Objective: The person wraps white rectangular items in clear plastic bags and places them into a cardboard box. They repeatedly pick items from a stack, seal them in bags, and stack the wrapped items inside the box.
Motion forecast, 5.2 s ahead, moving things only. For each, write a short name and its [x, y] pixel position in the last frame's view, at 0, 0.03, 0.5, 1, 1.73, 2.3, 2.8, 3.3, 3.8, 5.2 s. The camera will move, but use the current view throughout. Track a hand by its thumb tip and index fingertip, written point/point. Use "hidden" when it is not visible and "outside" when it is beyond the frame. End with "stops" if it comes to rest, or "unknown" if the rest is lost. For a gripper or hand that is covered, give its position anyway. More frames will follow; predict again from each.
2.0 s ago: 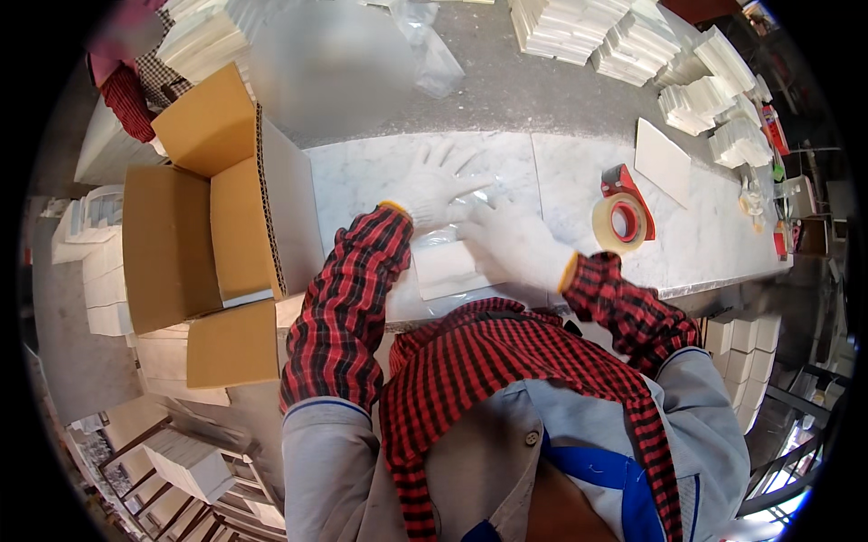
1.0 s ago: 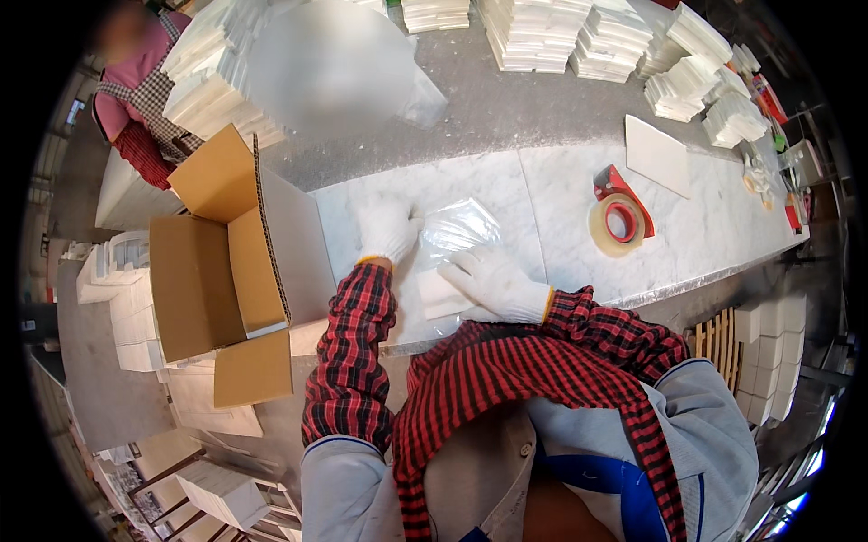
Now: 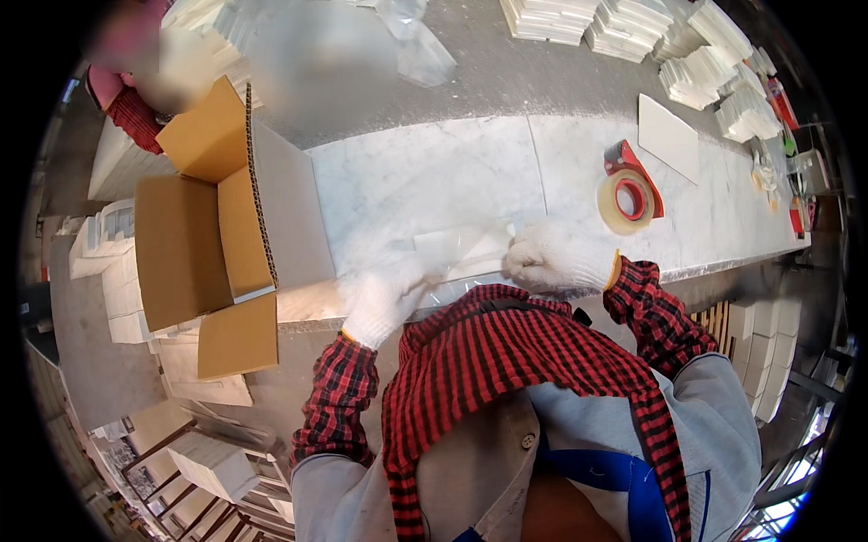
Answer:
clear plastic sheet: [458, 251] [460, 252] [434, 214] [467, 261] [476, 255] [471, 260] [484, 251] [482, 253] [476, 250] [488, 265]
left hand: [429, 281]/[437, 272] [430, 282]/[440, 272] [400, 228]/[408, 216] [426, 294]/[438, 287] [463, 270]/[446, 256] [440, 283]/[425, 269] [492, 241]/[489, 225] [478, 275]/[495, 253] [477, 276]/[507, 261] [488, 273]/[504, 248]
right hand: [520, 273]/[518, 269] [518, 271]/[513, 263] [467, 202]/[451, 200] [522, 272]/[521, 264] [511, 275]/[517, 269] [512, 270]/[517, 270] [514, 265]/[515, 264] [512, 240]/[483, 205] outside outside

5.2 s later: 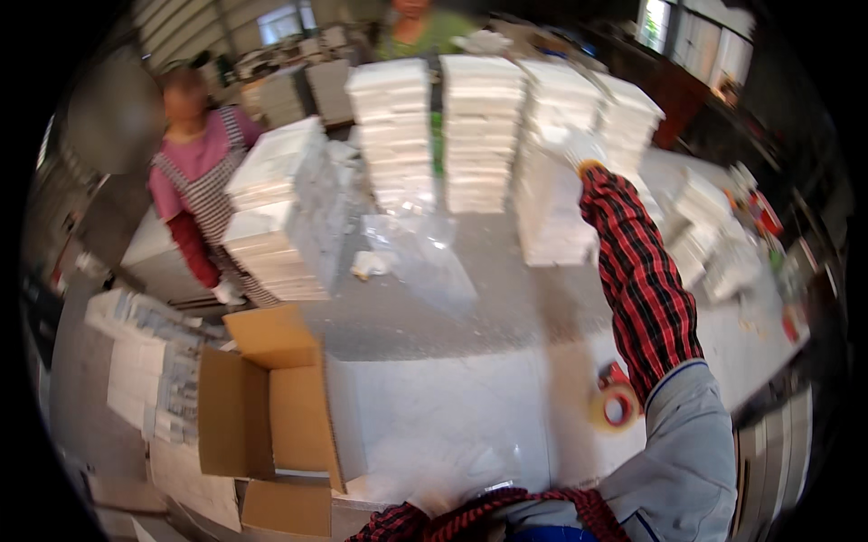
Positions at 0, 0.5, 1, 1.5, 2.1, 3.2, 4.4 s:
clear plastic sheet: [488, 472] [486, 471] [488, 472] [468, 490] [468, 490] [480, 520] [480, 505]
white rectangular tile: [549, 146] [533, 170] [461, 434] [469, 471] [473, 466] [479, 464] [485, 461]
left hand: [489, 481]/[501, 462] [477, 488]/[495, 470] [470, 487]/[492, 475] [440, 515]/[444, 498] [457, 478]/[435, 444] [435, 502]/[465, 486] [479, 476]/[483, 427]
right hand: [545, 140]/[562, 123] [527, 172]/[539, 141] [468, 451]/[447, 415] [484, 488]/[457, 463] [490, 476]/[496, 431] [497, 539]/[486, 540] [503, 497]/[511, 495]

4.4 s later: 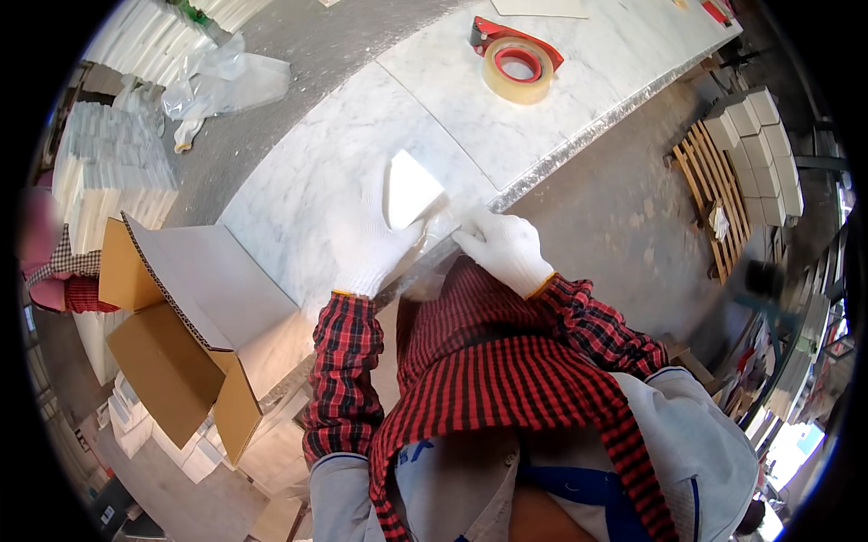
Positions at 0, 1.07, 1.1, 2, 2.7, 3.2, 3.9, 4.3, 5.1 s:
clear plastic sheet: [437, 257] [436, 266] [436, 265] [448, 298] [369, 157] [351, 157] [347, 145] [337, 139] [327, 170]
left hand: [413, 222]/[378, 159] [420, 226]/[391, 164] [420, 226]/[392, 163] [398, 281]/[390, 285] [346, 218]/[323, 203] [352, 221]/[332, 233] [343, 210]/[329, 215] [333, 188]/[332, 169] [376, 211]/[396, 195]
right hand: [460, 235]/[472, 229] [459, 252]/[459, 269] [459, 251]/[460, 268] [506, 297]/[493, 306] [427, 122]/[425, 117] [389, 155]/[388, 156] [395, 153]/[407, 151] [403, 162]/[409, 159] unknown

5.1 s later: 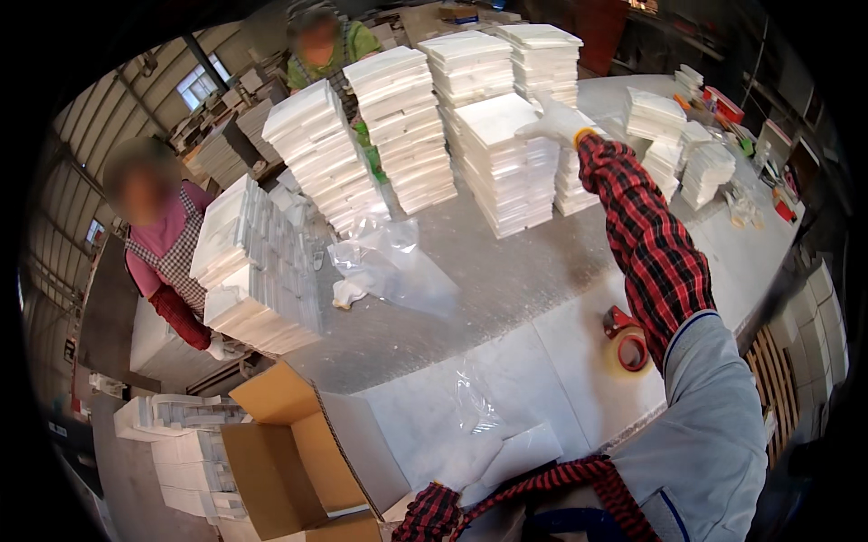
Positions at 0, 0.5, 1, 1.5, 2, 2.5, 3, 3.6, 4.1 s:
clear plastic sheet: [475, 404] [475, 413] [474, 417] [477, 404] [480, 413] [480, 413] [480, 413] [492, 397] [500, 430]
white rectangular tile: [513, 118] [506, 131] [545, 363] [516, 465] [511, 461] [529, 450] [517, 453] stops
left hand: [499, 442]/[515, 432] [498, 446]/[513, 432] [494, 438]/[508, 426] [488, 407]/[507, 411] [505, 479]/[498, 434] [497, 469]/[485, 432] [463, 456]/[453, 440] [488, 412]/[465, 379] [482, 412]/[461, 385]
right hand: [521, 135]/[532, 94] [516, 158]/[500, 117] [556, 390]/[528, 329] [519, 477]/[496, 460] [515, 460]/[499, 443] [533, 459]/[508, 426] [529, 419]/[545, 372] [522, 357]/[508, 342] [521, 422]/[514, 354]

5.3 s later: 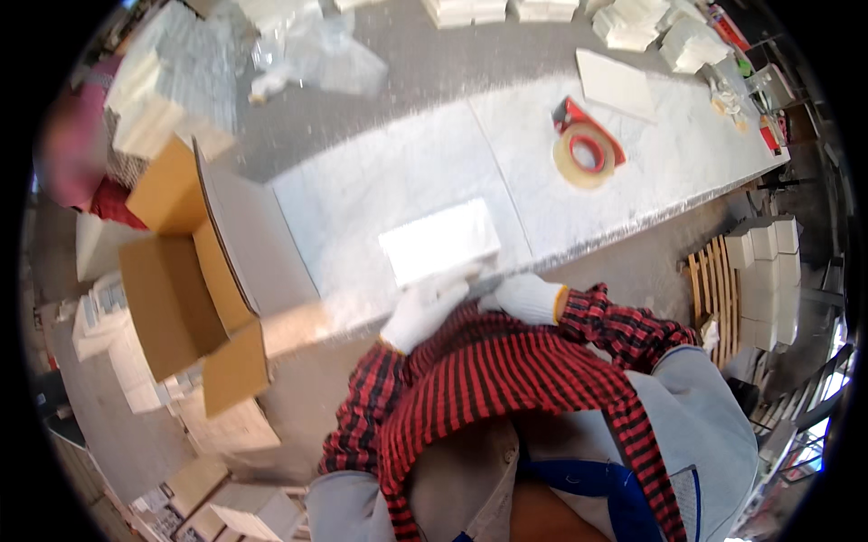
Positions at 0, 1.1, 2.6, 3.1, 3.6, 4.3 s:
clear plastic sheet: [461, 264] [439, 271] [436, 281] [449, 286] [449, 286] [464, 306]
white rectangular tile: hidden outside [431, 240] [446, 238] stops
left hand: [462, 287]/[471, 268] [460, 287]/[468, 272] [447, 310]/[455, 292] [424, 275]/[402, 210] [351, 250]/[358, 224] [425, 278]/[427, 248]
right hand: [498, 309]/[487, 310] outside [437, 281]/[405, 221] [456, 259]/[430, 203] [519, 212]/[507, 212] [513, 249]/[496, 268]

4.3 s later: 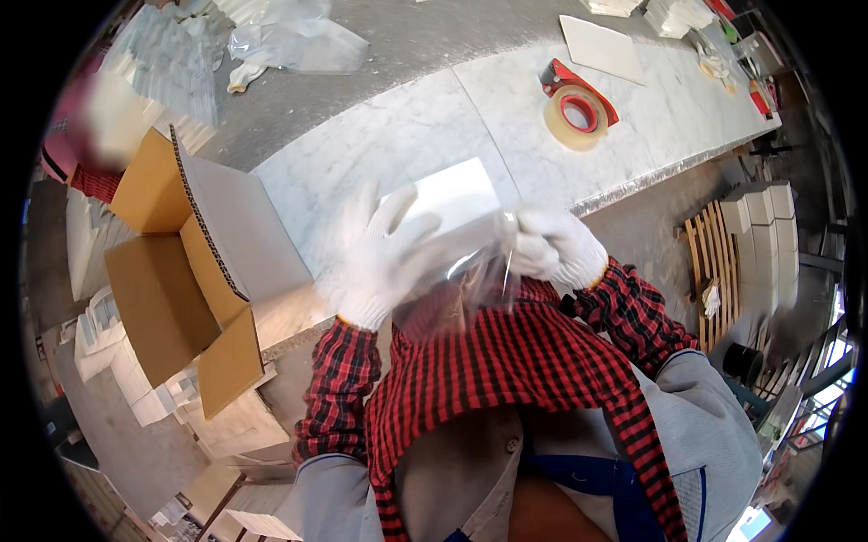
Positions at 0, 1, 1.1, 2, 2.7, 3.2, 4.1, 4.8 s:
clear plastic sheet: [468, 271] [422, 173] [414, 172] [408, 191] [420, 169] [416, 160] [411, 160] [402, 134]
white rectangular tile: hidden hidden hidden outside outside [424, 248] [418, 211] [421, 207]
left hand: [423, 248]/[424, 216] [399, 200]/[403, 204] [396, 201]/[401, 207] [400, 211]/[404, 213] [395, 190]/[397, 186] [399, 177]/[401, 167] [400, 187]/[403, 193] [384, 166]/[396, 170]
right hand: [516, 209]/[499, 229] [465, 142]/[448, 128] [454, 59]/[446, 35] outside [548, 35]/[475, 19] [458, 216]/[422, 189] [465, 241]/[405, 209] [453, 231]/[410, 205]

